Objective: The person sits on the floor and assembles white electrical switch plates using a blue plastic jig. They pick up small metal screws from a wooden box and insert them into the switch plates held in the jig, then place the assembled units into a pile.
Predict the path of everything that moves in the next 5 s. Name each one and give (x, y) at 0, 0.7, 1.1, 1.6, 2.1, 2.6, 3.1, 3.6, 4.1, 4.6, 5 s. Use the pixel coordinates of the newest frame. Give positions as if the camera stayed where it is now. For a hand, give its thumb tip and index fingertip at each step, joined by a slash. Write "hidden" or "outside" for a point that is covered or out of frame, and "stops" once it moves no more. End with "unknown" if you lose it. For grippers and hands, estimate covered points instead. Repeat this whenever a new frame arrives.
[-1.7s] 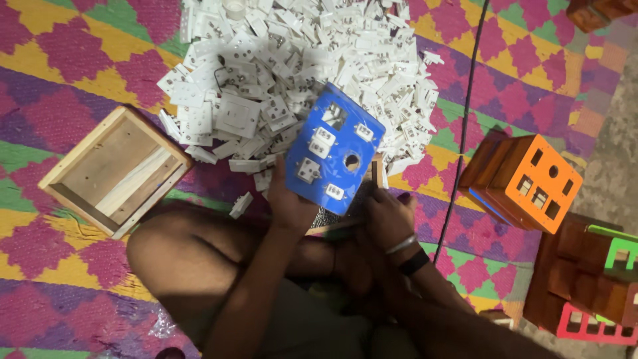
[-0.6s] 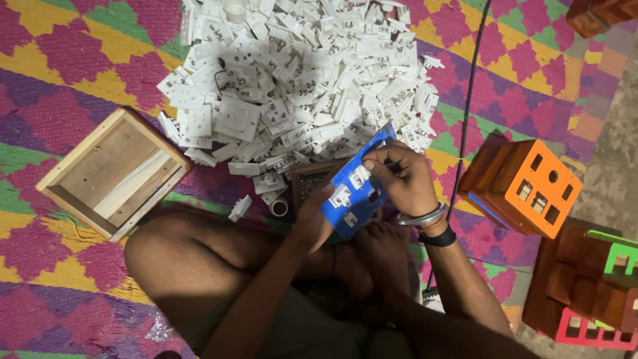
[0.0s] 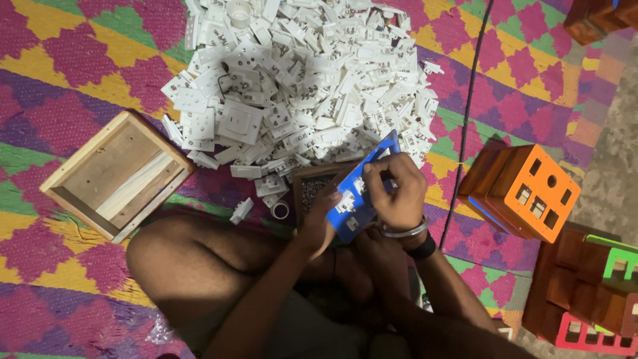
blue plastic switchboard plate: (359, 187) (358, 186) (361, 187) (364, 191) (367, 193) (328, 155) (342, 164) (352, 170) (359, 176) (362, 187) (362, 185)
left hand: (337, 195)/(355, 170) (338, 195)/(353, 168) (343, 198)/(357, 168) (345, 201)/(364, 172) (346, 200)/(364, 176) (279, 167)/(300, 154) (300, 171)/(317, 153) (315, 175)/(328, 162) (326, 181)/(338, 160) (340, 188)/(352, 179) (343, 189)/(352, 181)
right hand: (369, 165)/(376, 169) (369, 173)/(374, 168) (372, 170)/(377, 172) (376, 170)/(384, 167) (385, 165)/(396, 164) (360, 221)/(365, 218) (362, 219)/(365, 214) (367, 213)/(369, 206) (388, 194)/(386, 193) (370, 183)/(370, 175) (368, 182)/(369, 175)

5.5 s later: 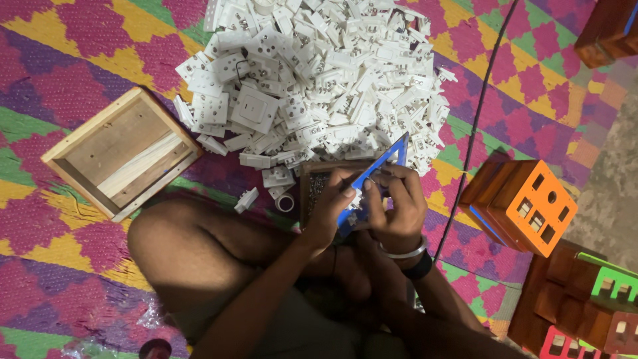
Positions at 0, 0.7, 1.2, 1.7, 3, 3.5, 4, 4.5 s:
blue plastic switchboard plate: (369, 182) (374, 182) (374, 195) (375, 197) (296, 140) (228, 100) (252, 106) (319, 134)
white square socket module: hidden hidden hidden hidden hidden hidden (364, 92) (375, 149)
left hand: (351, 190)/(360, 181) (359, 199)/(367, 184) (355, 197)/(365, 188) (358, 199)/(367, 191) (243, 149)/(271, 133) (181, 133)/(207, 97) (208, 134)/(231, 105) (276, 146)/(297, 133)
right hand: (370, 181)/(377, 177) (381, 176)/(386, 177) (386, 182)/(397, 175) (380, 188)/(396, 179) (395, 151)/(386, 151) (349, 128)/(357, 105) (357, 111)/(356, 104) (386, 158)/(386, 147)

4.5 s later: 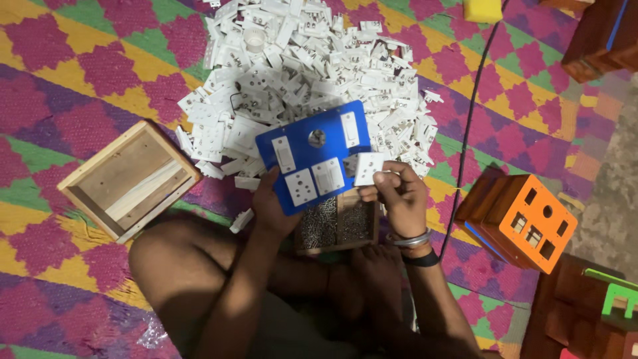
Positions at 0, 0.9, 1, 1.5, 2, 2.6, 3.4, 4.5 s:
blue plastic switchboard plate: (315, 157) (291, 145) (294, 144) (309, 154) (320, 161) (326, 165) (290, 144) (331, 169)
white square socket module: (369, 169) (333, 149) (336, 149) (349, 161) (358, 170) (363, 174) (332, 147) (366, 180)
left hand: (274, 168)/(294, 156) (246, 160)/(268, 142) (249, 160)/(271, 143) (266, 166)/(287, 150) (278, 170)/(296, 158) (286, 174)/(305, 163) (246, 164)/(268, 145) (289, 176)/(306, 167)
right hand: (379, 177)/(380, 167) (319, 221)/(324, 220) (320, 222)/(323, 223) (361, 203)/(366, 194) (376, 192)/(374, 185) (369, 192)/(370, 186) (323, 228)/(324, 210) (374, 175)/(372, 169)

